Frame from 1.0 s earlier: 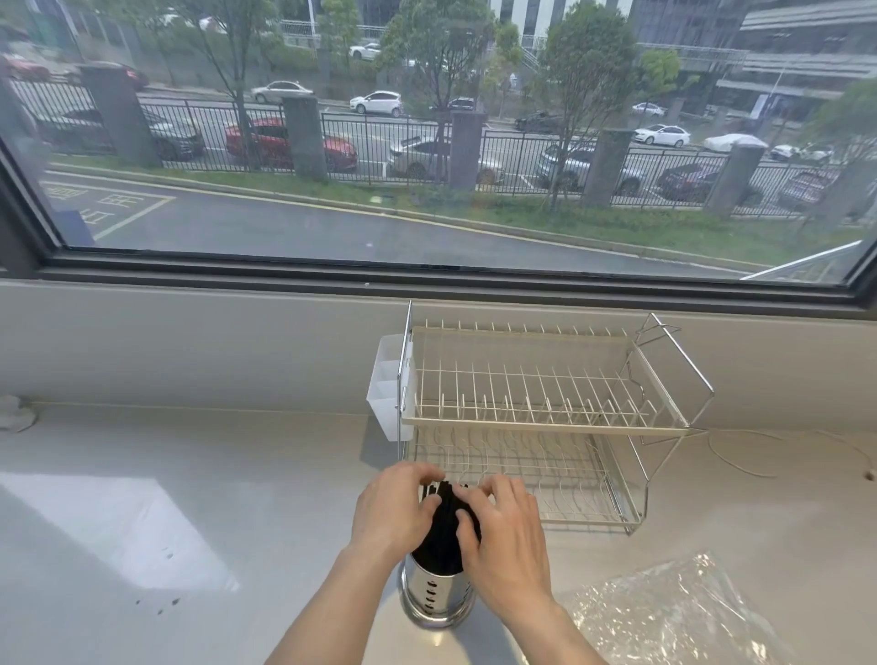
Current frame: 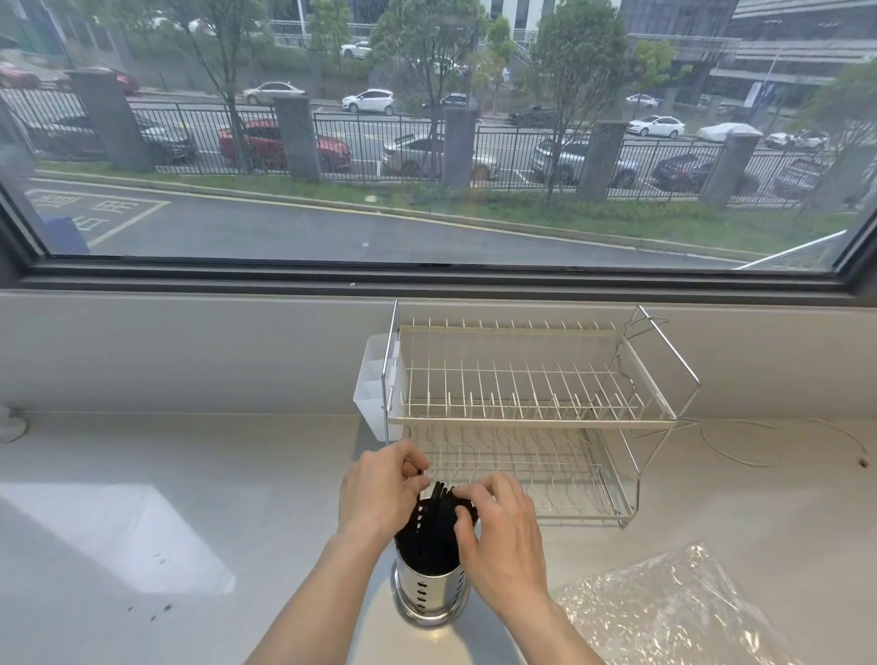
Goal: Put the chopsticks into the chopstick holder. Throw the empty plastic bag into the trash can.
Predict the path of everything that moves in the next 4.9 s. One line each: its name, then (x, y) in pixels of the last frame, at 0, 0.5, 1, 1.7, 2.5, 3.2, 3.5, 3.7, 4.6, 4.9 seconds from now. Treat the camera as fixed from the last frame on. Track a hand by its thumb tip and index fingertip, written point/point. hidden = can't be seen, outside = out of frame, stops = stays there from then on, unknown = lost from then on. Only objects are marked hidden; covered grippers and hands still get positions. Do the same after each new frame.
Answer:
black chopstick: hidden (433, 432) (463, 480) hidden hidden hidden hidden hidden hidden hidden
left hand: (427, 474)/(424, 468) (371, 408)/(367, 411) (409, 494)/(413, 484) (430, 476)/(439, 469) (364, 430)/(359, 421) (442, 509)/(428, 464) (483, 513)/(477, 473) (454, 506)/(442, 456) (655, 537)/(641, 549) (667, 588)/(648, 553)
right hand: (463, 512)/(455, 499) (498, 448)/(498, 439) (472, 448)/(464, 430) (463, 506)/(456, 489) (499, 447)/(503, 434) (448, 532)/(435, 501) (498, 523)/(494, 479) (511, 520)/(503, 487) (787, 631)/outside outside

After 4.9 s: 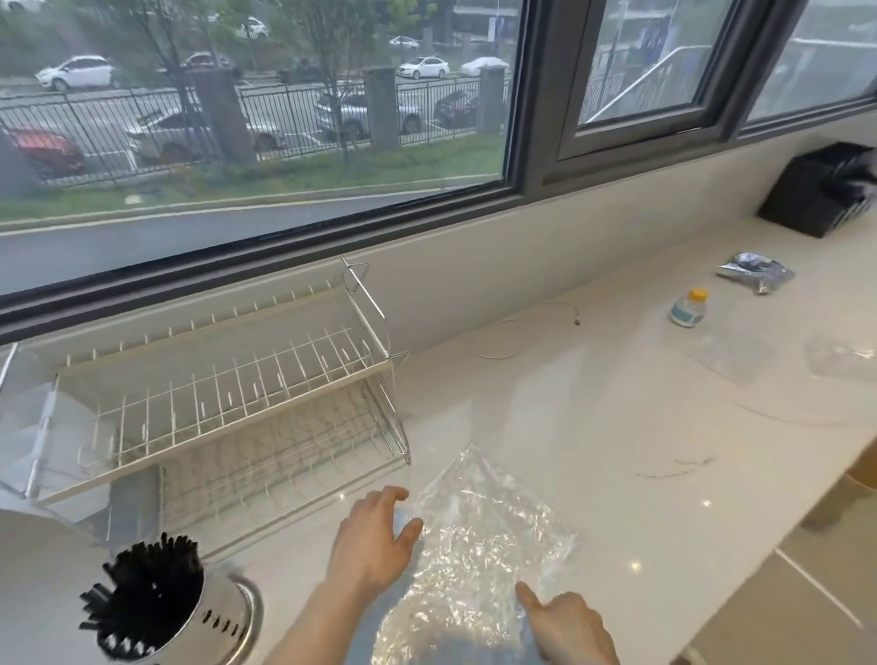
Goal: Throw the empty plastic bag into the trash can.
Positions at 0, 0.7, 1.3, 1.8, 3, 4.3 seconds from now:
clear plastic bag: (469, 569) (474, 538) (474, 319) (219, 255) (354, 467) outside
left hand: (417, 512)/(405, 486) (414, 505)/(407, 513) (372, 320)/(377, 342) (24, 293)/(34, 354) (216, 467)/(222, 460) outside
right hand: (519, 576)/(544, 614) (527, 552)/(536, 558) (564, 326)/(549, 341) (411, 265)/(392, 295) (478, 477)/(472, 456) outside

